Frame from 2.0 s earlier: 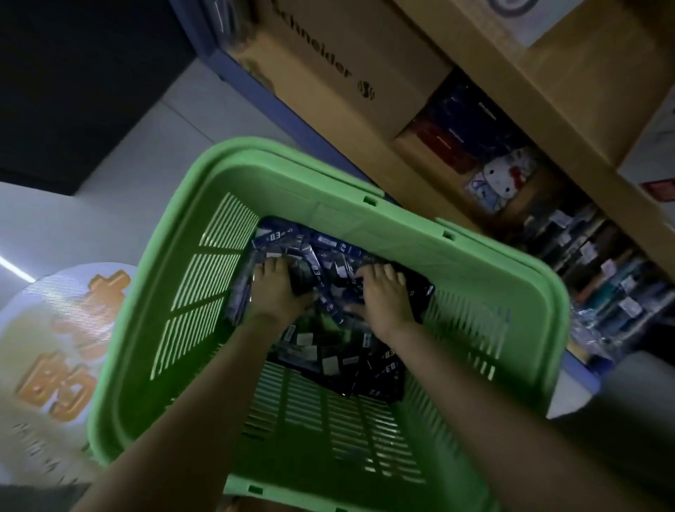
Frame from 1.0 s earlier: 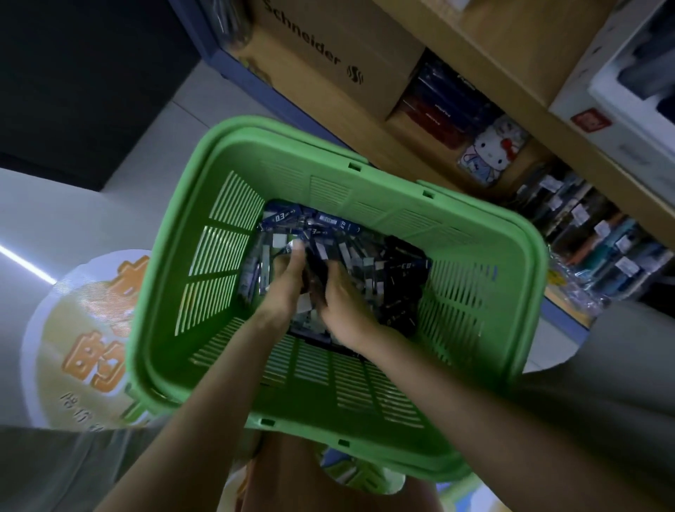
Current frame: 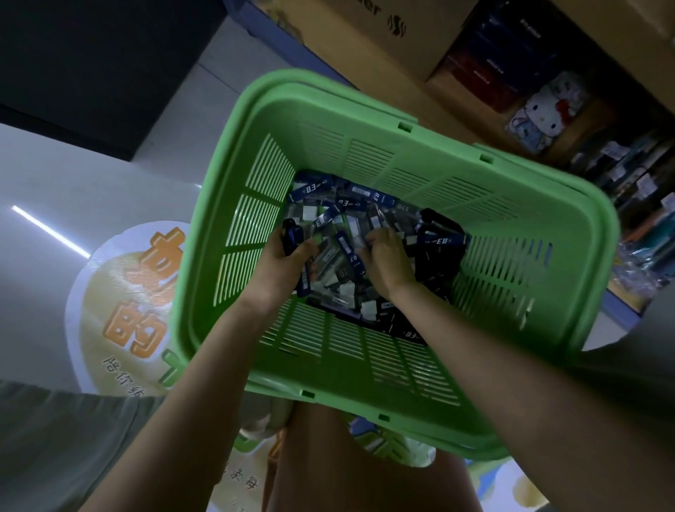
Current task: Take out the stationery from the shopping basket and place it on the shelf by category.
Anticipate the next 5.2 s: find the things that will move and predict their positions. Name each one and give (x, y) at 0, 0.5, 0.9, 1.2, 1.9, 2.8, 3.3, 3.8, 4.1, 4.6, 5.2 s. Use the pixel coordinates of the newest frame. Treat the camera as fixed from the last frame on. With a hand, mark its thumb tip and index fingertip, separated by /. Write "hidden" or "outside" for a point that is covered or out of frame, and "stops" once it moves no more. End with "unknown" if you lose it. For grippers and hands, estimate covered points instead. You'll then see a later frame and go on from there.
blue pencil lead case: (349, 253) (334, 266) (333, 237) (314, 241) (537, 340) hidden hidden hidden hidden hidden hidden
blue pencil lead case: (294, 245) (295, 257) (283, 262) (284, 262) (418, 312) hidden hidden hidden hidden hidden hidden
small clear lead case: hidden hidden hidden (334, 245) (608, 327) hidden hidden hidden hidden hidden hidden
left hand: (314, 235)/(310, 226) (314, 248)/(311, 238) (321, 255)/(309, 254) (317, 233)/(308, 236) (499, 255)/(475, 270) unknown
right hand: (360, 247)/(368, 238) (345, 271)/(349, 259) (335, 254)/(342, 249) (309, 255)/(305, 259) (543, 323)/(519, 344) unknown

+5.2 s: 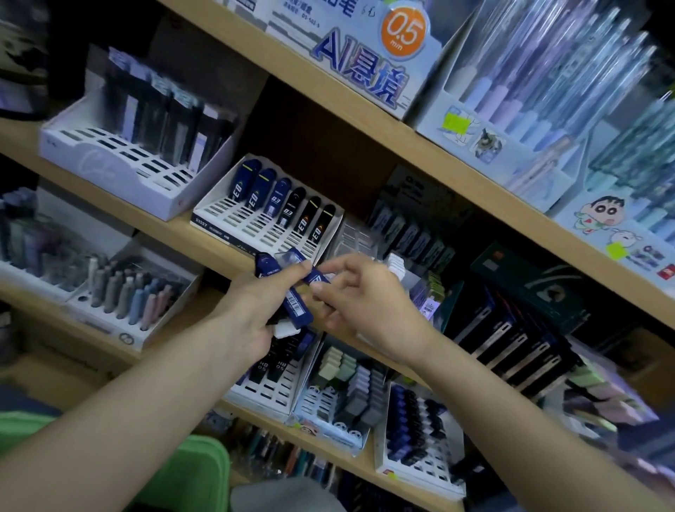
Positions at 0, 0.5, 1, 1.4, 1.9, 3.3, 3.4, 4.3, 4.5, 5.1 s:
blue pencil lead case: (313, 278) (284, 198) (277, 195) stops
blue pencil lead case: (285, 290) (212, 283) (168, 273) (173, 280) (176, 280) (233, 237) (246, 212) (244, 179) (239, 180) (239, 184)
small clear lead case: hidden hidden hidden hidden hidden hidden (168, 284) (159, 273) stops
black pencil lead case: hidden hidden hidden hidden hidden (151, 260) (148, 257) (137, 254) stops
white-capped clear lead case: (286, 326) (213, 320) (169, 307) (173, 313) (177, 313) (164, 315) (164, 316) (159, 310) (159, 312) (155, 308)
left hand: (316, 259)/(308, 264) (237, 252)/(230, 250) (187, 240)/(182, 241) (195, 248)/(183, 247) (199, 249)/(189, 248) (183, 251)/(185, 256) (174, 258)/(179, 255) (161, 254)/(165, 247) (162, 256)/(167, 250) (162, 250)/(163, 248)
right hand: (306, 281)/(313, 272) (299, 189)/(293, 181) (287, 183)/(283, 172) (277, 187)/(279, 177) (279, 183)/(280, 172) (212, 246)/(218, 224) (229, 221)/(240, 191) (240, 175)/(238, 155) (236, 165)/(232, 162) (238, 171)/(242, 158)

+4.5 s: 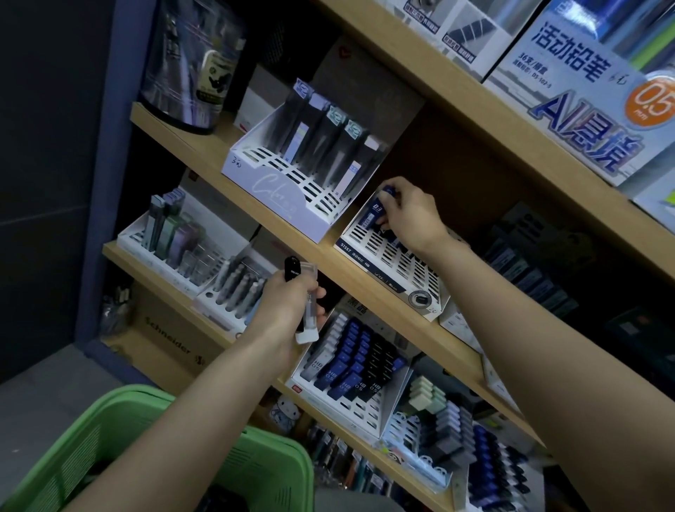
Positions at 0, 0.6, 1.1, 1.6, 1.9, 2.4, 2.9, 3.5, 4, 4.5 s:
small clear lead case: (309, 296) (309, 294) (319, 295) (352, 299) (407, 320) (548, 313) (516, 287) (501, 284) (495, 284) hidden
small clear lead case: hidden hidden hidden hidden (363, 362) (450, 368) (468, 365) (461, 356) (457, 353) (461, 344)
black pencil lead case: (292, 273) (294, 273) (304, 279) (316, 296) (354, 341) (439, 356) (459, 352) (451, 346) (447, 344) (450, 340)
white-capped clear lead case: (307, 331) (307, 328) (314, 330) (327, 340) (355, 390) (440, 403) (455, 400) (449, 390) (445, 387) (453, 382)
left hand: (315, 278)/(316, 271) (317, 273)/(318, 271) (322, 267)/(333, 273) (334, 277)/(345, 289) (375, 319)/(388, 325) (462, 326)/(474, 342) (485, 326)/(493, 343) (477, 320)/(486, 337) (471, 319)/(480, 335) (463, 306)/(482, 329)
right hand: (380, 194)/(375, 190) (382, 200)/(386, 187) (323, 260)/(323, 255) (358, 282)/(365, 272) (422, 305)/(422, 295) (564, 311)/(572, 302) (534, 276)/(536, 274) (498, 283)/(498, 275) (493, 286)/(494, 270) (511, 270)/(513, 251)

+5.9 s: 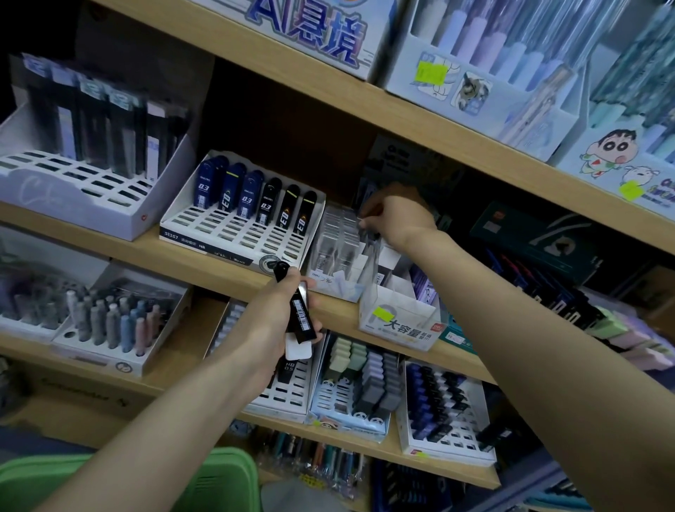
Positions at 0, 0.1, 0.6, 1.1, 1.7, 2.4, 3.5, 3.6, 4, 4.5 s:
black pencil lead case: (296, 303) (295, 304) (293, 305) (290, 301) (288, 294) (291, 207) (287, 210) (287, 209) (285, 210) (288, 206)
white-capped clear lead case: (298, 345) (297, 347) (294, 348) (291, 345) (292, 337) (225, 320) (212, 309) (214, 309) (216, 311) (308, 263)
left hand: (295, 264)/(318, 283) (297, 265)/(317, 283) (294, 266)/(315, 285) (293, 262)/(313, 281) (284, 250)/(311, 267) (236, 269)/(250, 266) (228, 262)/(236, 260) (232, 263)/(242, 259) (236, 265)/(243, 260) (283, 233)/(277, 220)
right hand: (362, 220)/(362, 215) (362, 217)/(360, 211) (360, 219)/(364, 202) (352, 238)/(354, 223) (287, 272)/(289, 241) (301, 184)/(298, 173) (289, 210)/(289, 194) (287, 202)/(287, 190) (290, 196)/(288, 192) (291, 226)/(288, 254)

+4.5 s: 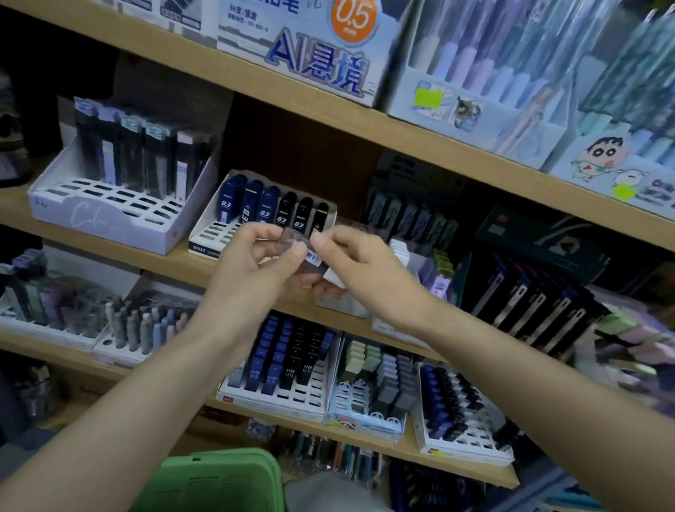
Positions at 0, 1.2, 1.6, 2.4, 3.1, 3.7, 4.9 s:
white-capped clear lead case: (325, 269) (402, 265) (403, 265) (401, 268) (401, 268) hidden hidden
small clear lead case: (290, 242) (377, 243) (382, 252) (373, 242) (373, 241) hidden hidden
left hand: (301, 244)/(296, 232) (377, 222)/(381, 221) (386, 241)/(381, 239) (374, 263)/(373, 244) (371, 265)/(375, 243) (335, 278)/(335, 260) outside
right hand: (309, 237)/(306, 262) (393, 261)/(399, 257) (397, 258)/(396, 251) (369, 229)/(371, 234) (370, 229)/(368, 230) (382, 229)/(376, 219) outside

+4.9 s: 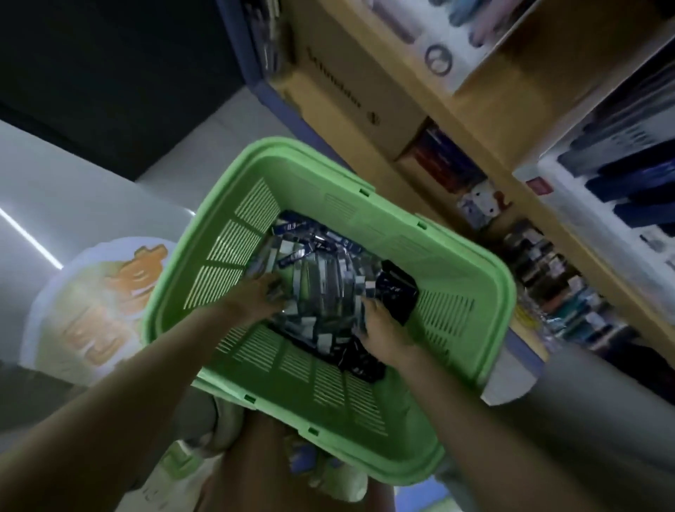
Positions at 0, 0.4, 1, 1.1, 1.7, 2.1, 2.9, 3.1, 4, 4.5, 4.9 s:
bunch of long lead tubes: hidden (317, 280) (332, 289) (319, 287) (294, 278) (279, 276) (258, 296) (244, 294) hidden hidden hidden
long purple-capped lead tube: hidden hidden hidden hidden (334, 283) (334, 269) (326, 282) (302, 277) hidden hidden hidden
left hand: (295, 306)/(286, 278) (286, 315)/(282, 296) (308, 286)/(309, 281) (311, 281)/(310, 276) (307, 266)/(308, 265) (290, 269)/(292, 264) (281, 289)/(278, 285) (271, 281)/(261, 283) unknown
right hand: (356, 324)/(360, 293) (321, 309)/(347, 280) (331, 279)/(338, 275) (319, 275)/(320, 277) (335, 258)/(333, 267) (306, 282)/(341, 274) (317, 279)/(321, 283) (289, 272)/(289, 277) unknown

